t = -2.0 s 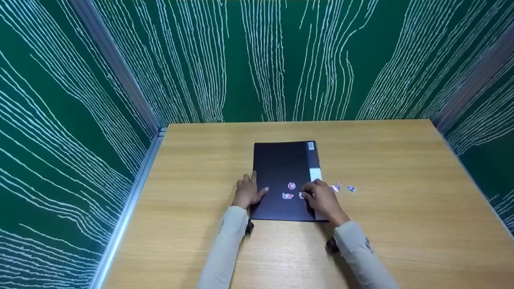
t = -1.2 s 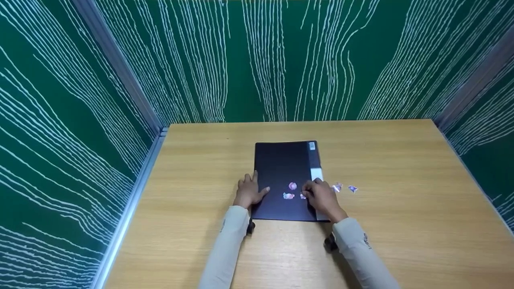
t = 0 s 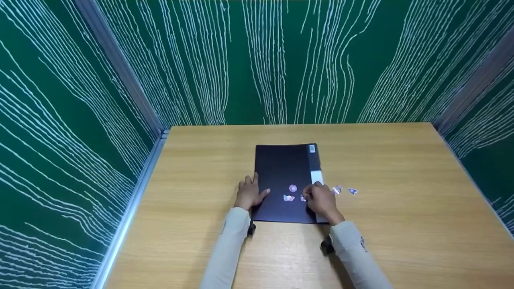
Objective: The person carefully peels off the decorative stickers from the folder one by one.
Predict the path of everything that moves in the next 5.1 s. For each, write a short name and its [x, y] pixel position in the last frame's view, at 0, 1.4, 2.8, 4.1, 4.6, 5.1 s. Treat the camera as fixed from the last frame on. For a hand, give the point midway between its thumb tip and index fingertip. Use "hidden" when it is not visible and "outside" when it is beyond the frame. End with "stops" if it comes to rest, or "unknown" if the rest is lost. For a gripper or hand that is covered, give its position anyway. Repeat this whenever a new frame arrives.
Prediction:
small purple and white sticker: [303, 198] [303, 198] [308, 192] [326, 182] [332, 183] [335, 182]
right hand: [317, 195] [318, 195] [322, 188] [340, 181] [344, 180] [348, 178]

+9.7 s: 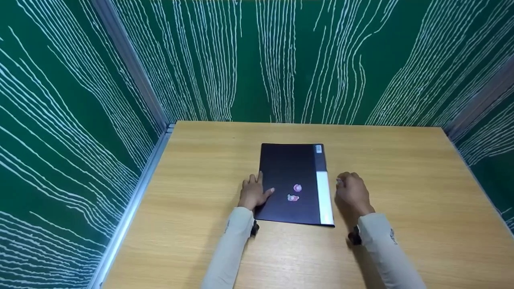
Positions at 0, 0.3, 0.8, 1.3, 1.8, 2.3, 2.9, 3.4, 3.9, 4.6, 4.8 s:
right hand: [350, 179] [344, 179] [339, 178] [335, 180] [333, 180] [327, 181] [323, 182] [320, 183] [318, 183] [315, 184] [313, 184]

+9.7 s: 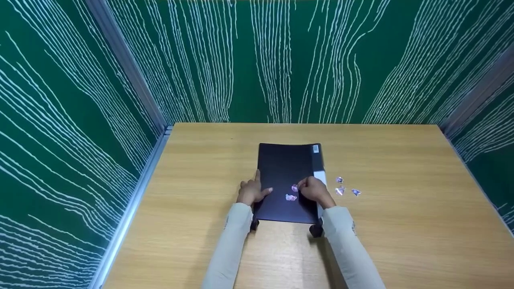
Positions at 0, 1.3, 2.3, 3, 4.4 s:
round pink sticker: [295, 188] [295, 187] [296, 188] [297, 187] [311, 182]
right hand: [312, 188] [311, 188] [312, 187] [312, 186] [328, 183]

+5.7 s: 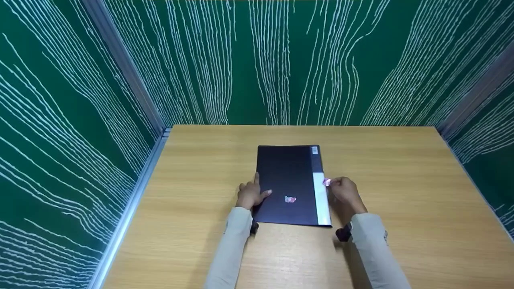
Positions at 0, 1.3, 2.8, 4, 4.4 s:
round pink sticker: [327, 182] [351, 183] [360, 185] stops
right hand: [342, 184] [368, 188] [376, 191] stops

